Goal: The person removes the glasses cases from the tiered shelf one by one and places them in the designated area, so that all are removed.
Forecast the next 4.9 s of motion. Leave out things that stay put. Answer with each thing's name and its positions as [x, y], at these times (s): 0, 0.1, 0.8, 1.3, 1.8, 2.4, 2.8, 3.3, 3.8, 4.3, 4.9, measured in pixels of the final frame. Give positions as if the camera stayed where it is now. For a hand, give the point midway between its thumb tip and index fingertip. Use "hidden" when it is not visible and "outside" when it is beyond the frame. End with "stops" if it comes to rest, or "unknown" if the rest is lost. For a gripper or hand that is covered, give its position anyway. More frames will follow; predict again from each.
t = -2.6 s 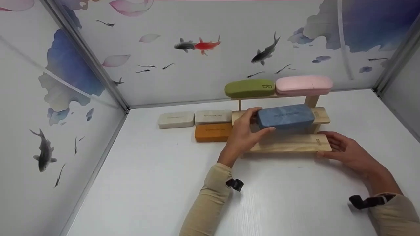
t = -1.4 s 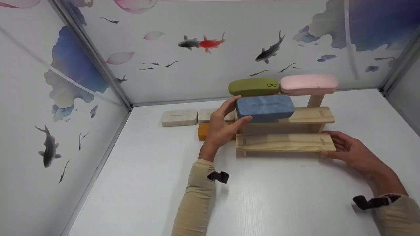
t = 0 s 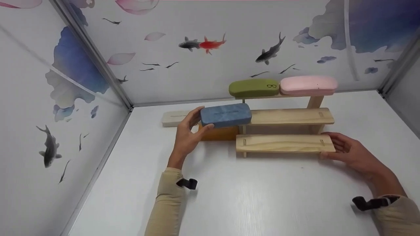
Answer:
blue glasses case: [226, 115] [226, 115] [215, 121] [209, 121] [198, 121] [184, 124] [178, 126] [176, 133] [175, 135] [175, 133] [178, 132]
left hand: [212, 117] [211, 117] [200, 122] [195, 122] [185, 123] [173, 127] [166, 128] [165, 131] [163, 135] [163, 133] [167, 132]

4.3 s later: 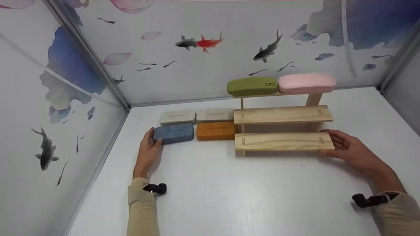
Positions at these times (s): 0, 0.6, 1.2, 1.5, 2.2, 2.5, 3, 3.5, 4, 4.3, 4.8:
left hand: [162, 134] [166, 132] [167, 123] [184, 120] [214, 114] [225, 106] [235, 93] [238, 89] [237, 89] [237, 90] [241, 91]

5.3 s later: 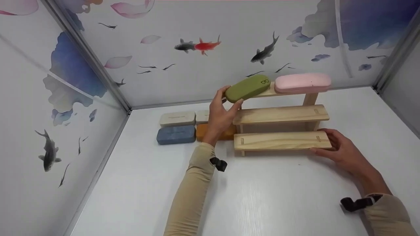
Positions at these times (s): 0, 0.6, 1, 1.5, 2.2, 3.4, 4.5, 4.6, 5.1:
green glasses case: [247, 88] [229, 103] [216, 110] [213, 118] [202, 130] [211, 150] [215, 147] [215, 147] [210, 147]
left hand: [239, 94] [221, 109] [208, 118] [205, 123] [195, 134] [204, 148] [207, 147] stops

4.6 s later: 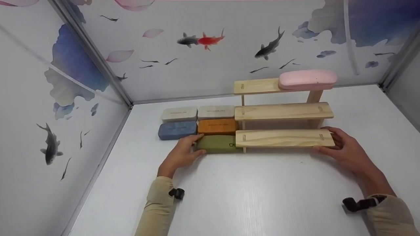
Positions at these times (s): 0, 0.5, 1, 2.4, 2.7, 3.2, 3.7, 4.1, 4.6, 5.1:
pink glasses case: [308, 79] [308, 79] [308, 79] [308, 79] [308, 79] [308, 79] [308, 80] [307, 79] [303, 80] [303, 87]
left hand: [208, 144] [208, 141] [217, 136] [272, 95] [279, 90] [286, 84] [291, 81] [292, 82] [291, 85] [287, 90]

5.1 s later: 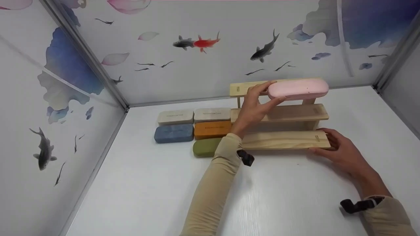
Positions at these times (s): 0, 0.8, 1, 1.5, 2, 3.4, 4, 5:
pink glasses case: [298, 89] [262, 106] [254, 112] [230, 122] [208, 127] [170, 149] stops
left hand: [283, 92] [247, 110] [240, 115] [218, 124] [197, 131] [162, 149] stops

